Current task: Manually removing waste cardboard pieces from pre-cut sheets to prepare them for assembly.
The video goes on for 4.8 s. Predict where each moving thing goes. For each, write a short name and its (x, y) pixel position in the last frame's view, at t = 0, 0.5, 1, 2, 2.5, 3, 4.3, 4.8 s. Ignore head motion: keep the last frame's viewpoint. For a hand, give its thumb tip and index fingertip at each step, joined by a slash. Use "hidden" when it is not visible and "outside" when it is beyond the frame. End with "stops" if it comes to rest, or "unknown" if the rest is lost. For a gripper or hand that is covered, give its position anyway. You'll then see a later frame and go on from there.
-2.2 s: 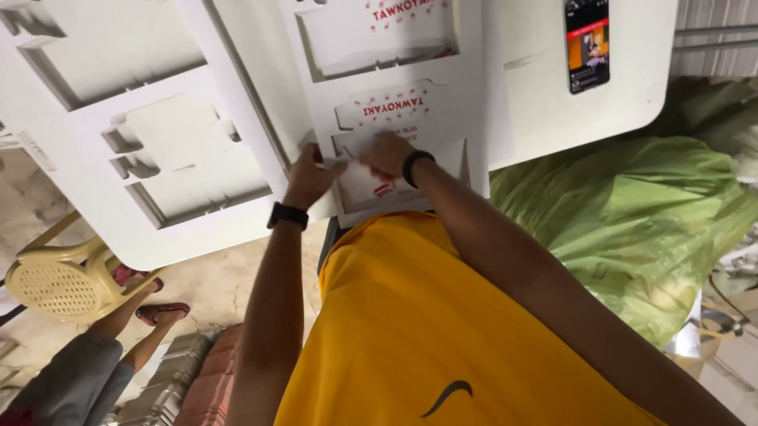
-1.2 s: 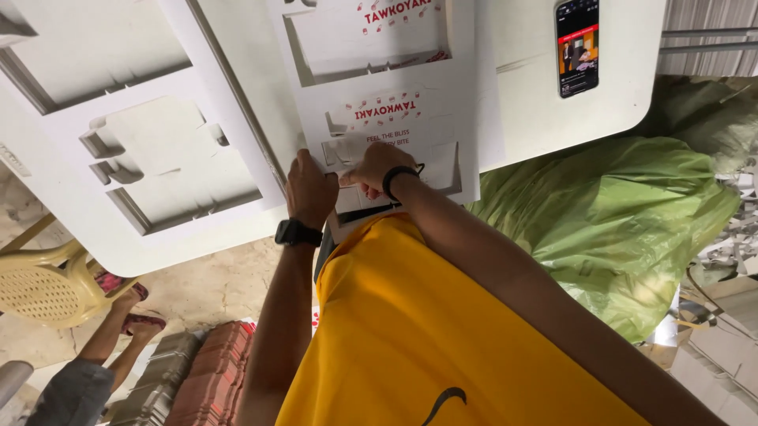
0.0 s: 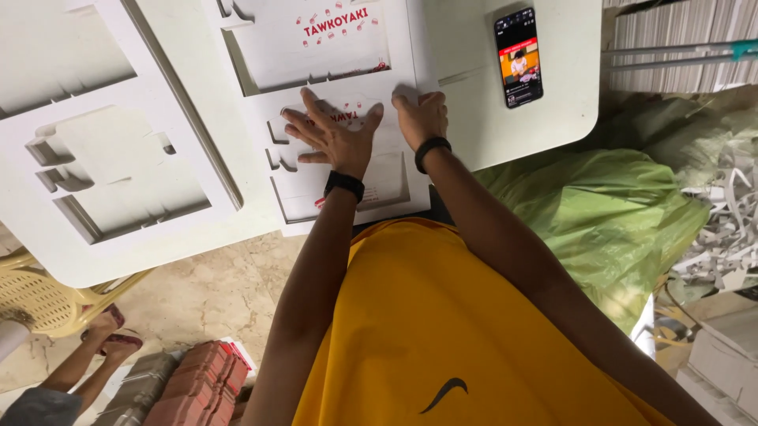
left hand: (381, 112)/(302, 91) (379, 106)/(292, 92) (374, 111)/(284, 96) (376, 110)/(281, 97) (368, 108)/(277, 96) (394, 130)/(309, 85) (392, 129)/(300, 87) (394, 125)/(302, 86)
right hand: (391, 100)/(419, 102) (392, 99)/(409, 101) (386, 103)/(406, 104) (380, 98)/(409, 104) (382, 102)/(405, 116) (403, 126)/(408, 122) (394, 137)/(407, 133) (397, 135)/(410, 128)

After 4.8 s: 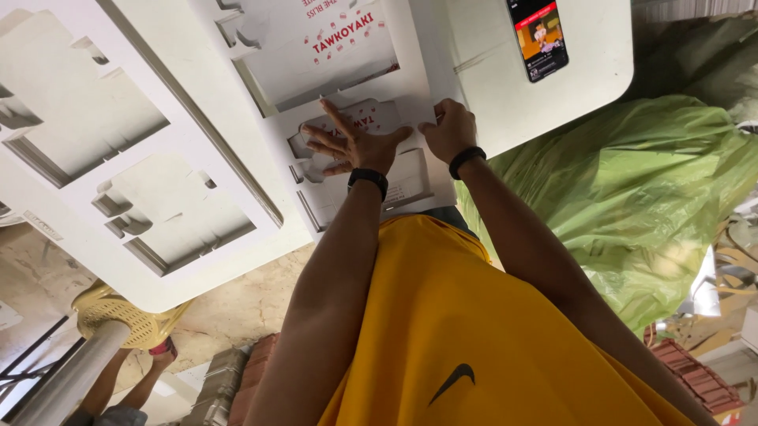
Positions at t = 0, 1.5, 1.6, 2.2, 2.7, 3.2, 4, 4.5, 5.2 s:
left hand: (415, 121)/(319, 102) (405, 123)/(317, 101) (407, 122)/(319, 99) (416, 154)/(338, 99) (398, 141)/(330, 100) (398, 124)/(315, 104) (411, 121)/(322, 101) (410, 120)/(320, 100) (403, 124)/(318, 104)
right hand: (419, 129)/(431, 119) (406, 139)/(424, 149) (407, 136)/(432, 142) (412, 133)/(433, 120) (412, 139)/(432, 122) (401, 144)/(420, 127) (412, 127)/(440, 108) (408, 129)/(428, 120) (411, 138)/(428, 131)

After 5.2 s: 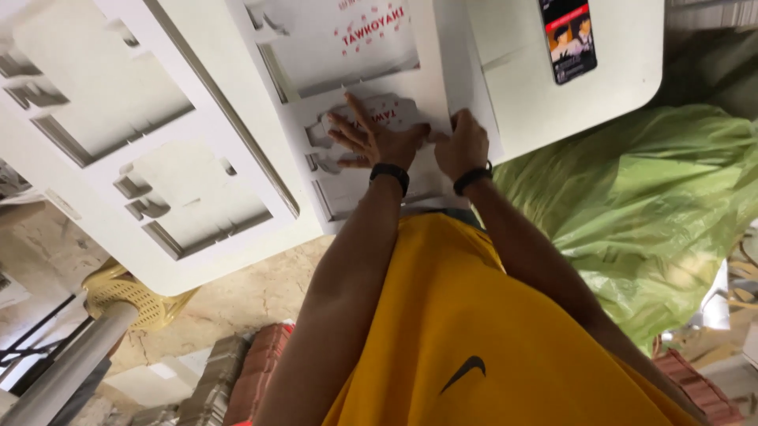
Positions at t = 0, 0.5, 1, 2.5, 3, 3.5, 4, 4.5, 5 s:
white die-cut cardboard waste frames: (355, 90) (360, 89) (348, 87) (350, 88) (346, 84) (351, 83) (368, 84) (388, 83) (452, 86)
left hand: (428, 120)/(343, 95) (429, 121)/(345, 94) (421, 119)/(340, 96) (430, 154)/(391, 96) (407, 163)/(386, 112) (317, 128)/(293, 93) (326, 134)/(306, 102) (352, 129)/(330, 94) (429, 122)/(438, 64)
right hand: (433, 134)/(451, 128) (419, 143)/(452, 138) (425, 141)/(442, 157) (430, 122)/(433, 127) (430, 112)/(429, 119) (424, 122)/(427, 124) (456, 104)/(461, 103) (415, 168)/(396, 157) (486, 83)/outside

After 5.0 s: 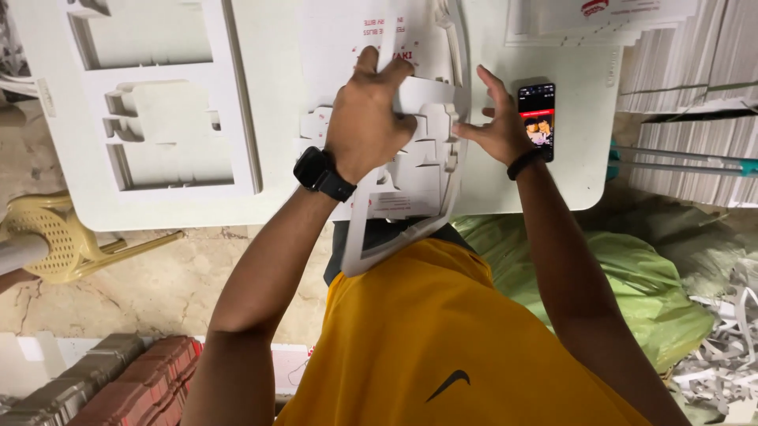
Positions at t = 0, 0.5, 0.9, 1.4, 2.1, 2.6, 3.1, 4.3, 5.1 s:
white die-cut cardboard waste frames: (417, 92) (400, 106) (296, 84) (126, 70) (154, 73) (165, 84) (181, 88) (177, 75) (142, 74)
bunch of printed cut-out box blanks: (385, 163) (385, 163) (385, 163) (385, 163) (385, 163) (385, 163) (385, 163) (385, 163) (368, 160)
left hand: (392, 117)/(411, 70) (349, 127)/(360, 74) (175, 126)/(156, 63) (22, 106)/(12, 79) (78, 92)/(70, 61) (108, 100)/(95, 70) (120, 106)/(109, 76) (120, 95)/(94, 63) (304, 185)/(283, 159)
right hand: (455, 130)/(480, 70) (438, 140)/(454, 92) (369, 119)/(378, 60) (160, 92)/(159, 50) (178, 89)/(186, 55) (181, 91)/(192, 61) (206, 96)/(213, 68) (222, 150)/(229, 117) (427, 188)/(459, 176)

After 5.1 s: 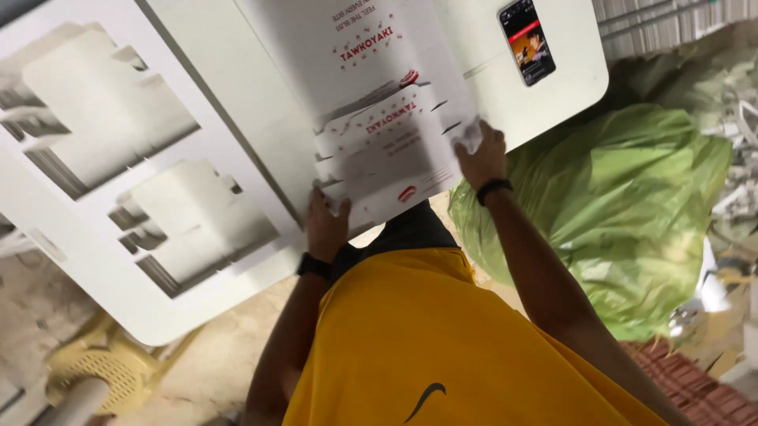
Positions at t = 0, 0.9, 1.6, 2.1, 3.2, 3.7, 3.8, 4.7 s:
bunch of printed cut-out box blanks: (397, 148) (404, 126) (404, 120) (501, 34) outside outside stops
left hand: (349, 200)/(315, 186) (379, 184)/(369, 190) (383, 165)/(354, 164) (476, 110)/(446, 89) (366, 184)/(352, 180) (367, 207)/(359, 199) (366, 205)/(358, 199) (376, 182)/(354, 190)
right hand: (455, 148)/(479, 123) (449, 119)/(446, 107) (443, 106)/(449, 83) (577, 46)/(561, 17) outside (510, 85)/(509, 94) (488, 132)/(482, 121) (477, 129)/(477, 127)

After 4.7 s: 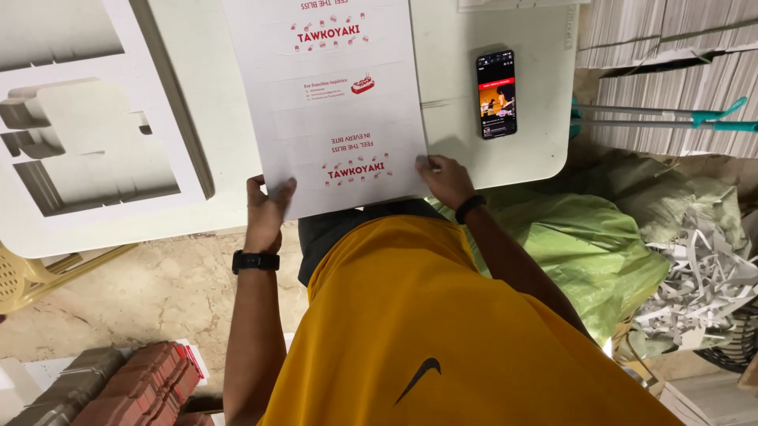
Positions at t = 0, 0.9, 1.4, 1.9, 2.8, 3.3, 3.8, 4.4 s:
batch of printed rectangular cardboard sheets: (334, 65) (311, 17) outside outside outside outside (318, 76) (323, 73)
left hand: (291, 177)/(271, 176) (240, 151)/(255, 154) (261, 33)/(246, 35) outside/(228, 8) (230, 44)/(248, 60) (276, 87)/(270, 71) (252, 178)/(267, 166) (303, 177)/(294, 174)
right hand: (414, 163)/(421, 161) (414, 114)/(419, 95) outside/(431, 12) outside (425, 29)/(418, 49) (413, 59)/(421, 62) (447, 148)/(439, 147) (405, 156)/(412, 151)

